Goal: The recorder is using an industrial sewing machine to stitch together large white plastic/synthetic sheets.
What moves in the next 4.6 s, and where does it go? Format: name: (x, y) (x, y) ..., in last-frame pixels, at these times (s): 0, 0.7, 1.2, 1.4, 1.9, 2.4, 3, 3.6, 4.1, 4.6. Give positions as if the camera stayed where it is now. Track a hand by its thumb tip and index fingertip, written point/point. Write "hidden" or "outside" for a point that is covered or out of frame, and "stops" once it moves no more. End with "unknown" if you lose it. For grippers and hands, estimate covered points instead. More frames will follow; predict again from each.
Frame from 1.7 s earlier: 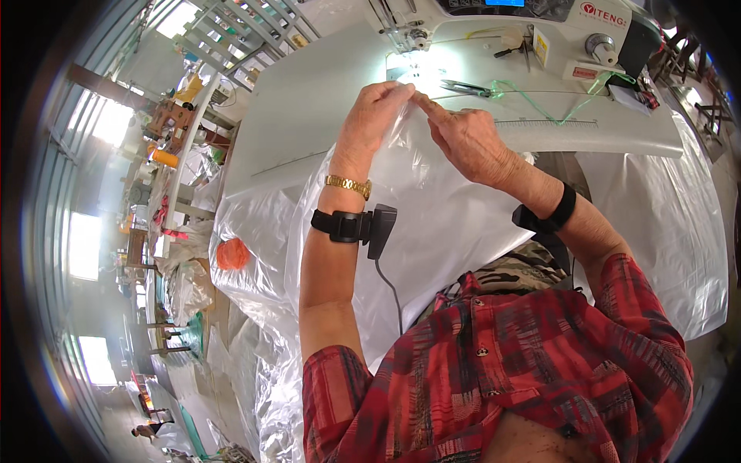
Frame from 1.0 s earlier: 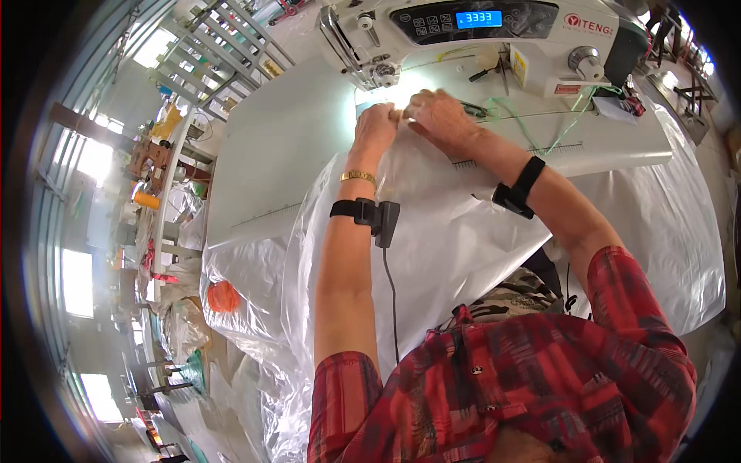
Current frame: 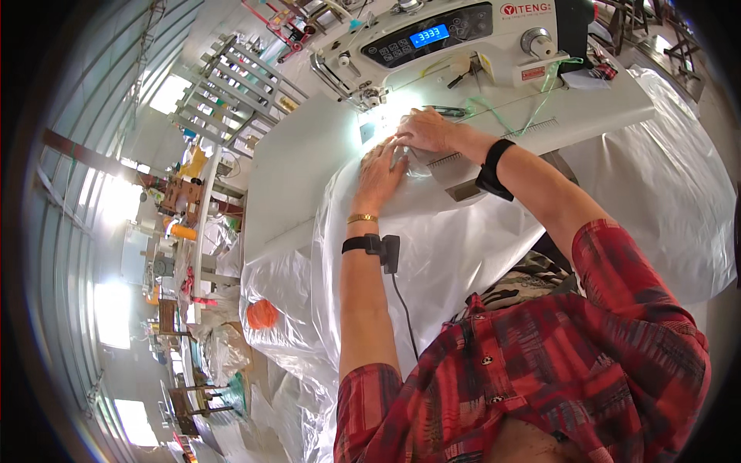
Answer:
large clear plastic sheet: (359, 249) (362, 227) (360, 225) (364, 231) (352, 271) (343, 266) (363, 270) (367, 269) stops
white woven sheet: (452, 249) (437, 214) (436, 217) (445, 217) (443, 268) (443, 268) (443, 268) (443, 268) (459, 238) (440, 290)
left hand: (406, 159)/(399, 140) (394, 157)/(386, 140) (386, 149)/(381, 137) (388, 171)/(380, 156) (391, 312)/(381, 307) (289, 327)/(303, 339) (346, 319)/(341, 315) (414, 275)/(414, 270) (407, 267)/(412, 268) (439, 271)/(440, 274)
right hand: (402, 143)/(402, 138) (395, 148)/(397, 139) (395, 144)/(395, 137) (404, 133)/(399, 123) (417, 225)/(416, 224) (377, 179)/(365, 192) (414, 300)/(417, 306) (443, 266)/(440, 261) (481, 196)/(482, 186) (459, 301)/(467, 298)

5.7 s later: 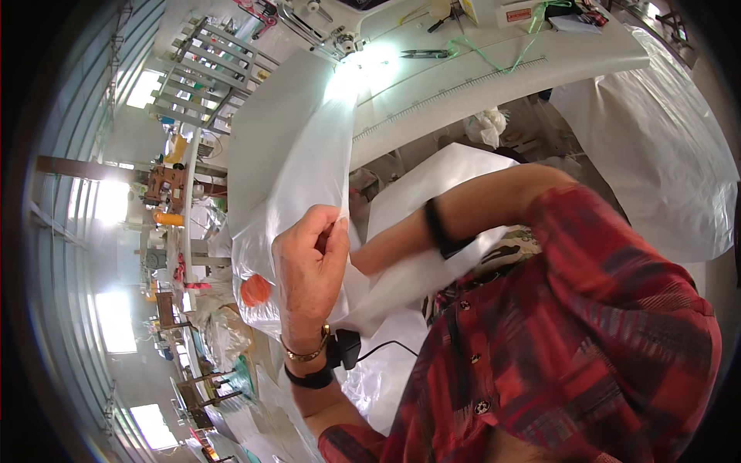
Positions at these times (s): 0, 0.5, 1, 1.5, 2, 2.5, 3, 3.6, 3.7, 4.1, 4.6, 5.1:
large clear plastic sheet: (303, 208) (333, 217) (346, 230) (351, 231) (348, 215) (343, 215) (343, 216) (341, 201) (338, 200) (329, 182) (314, 177) (311, 194)
white woven sheet: (411, 220) (403, 225) (404, 213) (399, 215) (402, 202) (393, 205) (397, 208) (412, 205) (415, 201) (419, 197) (420, 174) (422, 163)
left hand: (340, 222)/(338, 224) (409, 255)/(408, 258) (440, 232)/(434, 237) (450, 238)/(448, 241) (443, 224)/(438, 224) (419, 197)/(415, 199) (410, 204)/(406, 188) (411, 196)/(404, 179) (413, 194)/(409, 178) (392, 170)/(393, 166) (369, 108)/(370, 108) (358, 164)/(324, 148)
right hand: (369, 264)/(365, 258) (395, 211)/(392, 213) (372, 96)/(374, 94) (392, 121)/(390, 118) (388, 116)/(384, 113) (381, 101)/(380, 95) (384, 101)/(376, 91) (380, 103)/(375, 96) (379, 106)/(377, 98) (376, 108)/(373, 100) (379, 103)/(378, 99) (378, 85)/(364, 70)

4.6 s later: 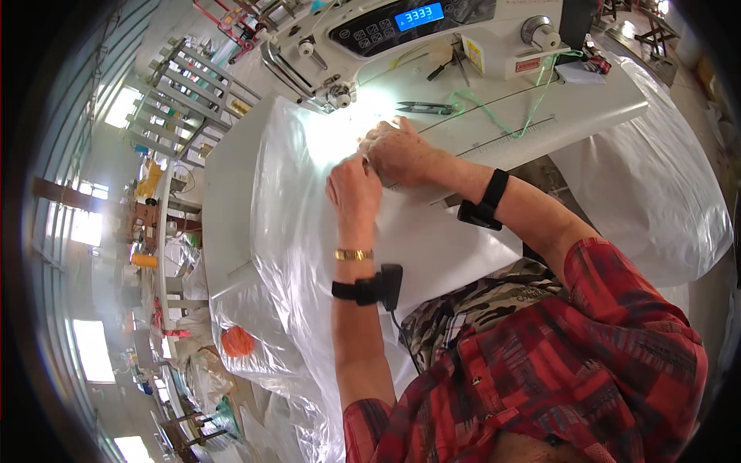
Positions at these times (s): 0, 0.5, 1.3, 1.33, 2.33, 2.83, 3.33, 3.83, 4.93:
large clear plastic sheet: (303, 243) (303, 264) (299, 283) (298, 284) (308, 297) (351, 319) (326, 313) (330, 317) (336, 340)
white woven sheet: (423, 243) (425, 231) (411, 250) (411, 250) (411, 250) (411, 250) (411, 250) (411, 250) (437, 272)
left hand: (365, 166)/(364, 164) (358, 238)/(320, 220) (296, 305)/(301, 308) (287, 308)/(295, 312) (224, 280)/(222, 286) (312, 257)/(317, 237) (391, 285)/(390, 274) (424, 287)/(410, 276) (426, 311)/(427, 312)
right hand: (375, 159)/(372, 153) (376, 139)/(361, 121) (364, 255)/(364, 252) (361, 246)/(361, 246) (415, 370)/(420, 379) (405, 260)/(395, 259) (418, 313)/(425, 314) (453, 372)/(457, 355) (466, 320)/(475, 319)

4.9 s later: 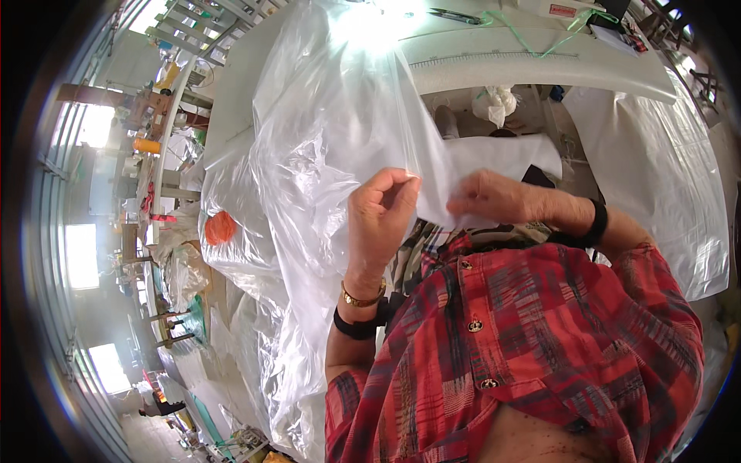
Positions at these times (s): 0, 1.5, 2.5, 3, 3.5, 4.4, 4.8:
large clear plastic sheet: (313, 185) (301, 151) (317, 192) (321, 154) (308, 142) (302, 168) (294, 178)
white woven sheet: (434, 156) (325, 136) (329, 166) (357, 118) (352, 96) (397, 107) (396, 113)
left hand: (413, 178)/(414, 181) (381, 209)/(377, 208) (380, 227)/(379, 200) (409, 199)/(417, 190) (398, 105)/(395, 113) (420, 152)/(430, 128) (401, 224)/(390, 203)
right hand: (452, 211)/(461, 218) (335, 207)/(320, 198) (386, 62)/(378, 57) (392, 56)/(395, 44) (391, 53)/(395, 44) (401, 41)/(391, 24) (434, 114)/(434, 101)

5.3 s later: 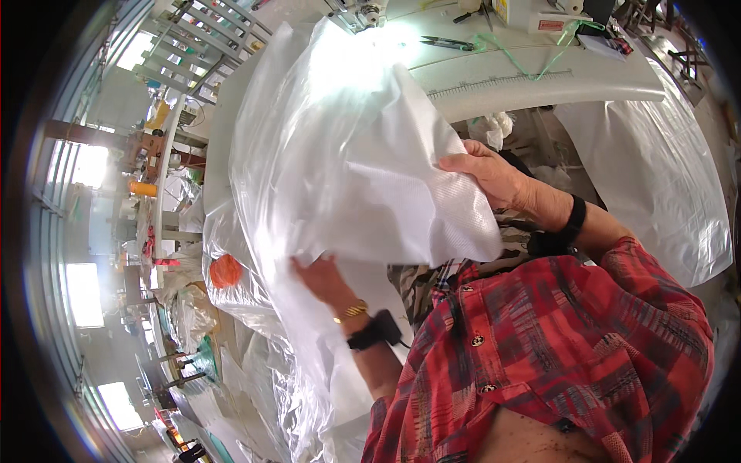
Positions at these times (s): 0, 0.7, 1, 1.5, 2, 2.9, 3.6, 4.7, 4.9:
large clear plastic sheet: (289, 197) (276, 213) (277, 234) (276, 222) (269, 215) (305, 225) (304, 223) (322, 205) (316, 203)
white woven sheet: (405, 185) (368, 177) (364, 177) (364, 177) (364, 177) (364, 177) (364, 177) (413, 159) (411, 157)
left hand: (291, 262)/(296, 247) (303, 274)/(307, 271) (342, 292)/(344, 291) (337, 230)/(329, 228) (288, 221)/(289, 240) (358, 220)/(347, 220) (400, 181)/(392, 182) (407, 202)/(408, 208) (413, 202)/(411, 202)
right hand: (440, 166)/(425, 165) (455, 207)/(462, 198) (427, 210)/(426, 189) (401, 226)/(393, 218) (363, 131)/(353, 145) (424, 262)/(427, 267) (418, 189)/(421, 183) (434, 170)/(443, 163) (434, 210)/(445, 209)

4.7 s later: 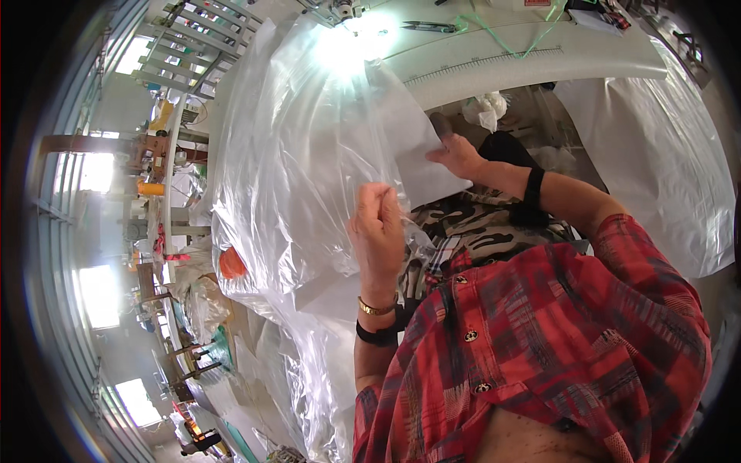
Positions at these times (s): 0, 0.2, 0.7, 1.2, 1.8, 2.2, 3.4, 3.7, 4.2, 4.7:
large clear plastic sheet: (307, 197) (300, 195) (297, 227) (307, 249) (287, 245) (303, 258) (294, 178) (285, 180) (278, 184) (284, 200)
white woven sheet: (399, 145) (387, 145) (339, 179) (319, 211) (306, 204) (328, 208) (344, 146) (336, 137) (337, 144) (339, 166)
left hand: (392, 189)/(393, 195) (395, 189)/(394, 189) (412, 196)/(409, 195) (416, 205)/(408, 210) (388, 234)/(388, 223) (406, 230)/(405, 223) (399, 184)/(402, 175) (377, 127)/(378, 131) (359, 70)/(360, 78) (427, 192)/(422, 174)
right hand: (427, 154)/(437, 146) (424, 195)/(436, 193) (441, 261)/(452, 253) (437, 271)/(447, 256) (370, 195)/(365, 188) (390, 90)/(380, 90) (372, 74)/(377, 62) (369, 73)/(374, 63) (377, 69)/(375, 66) (373, 49)/(372, 44)

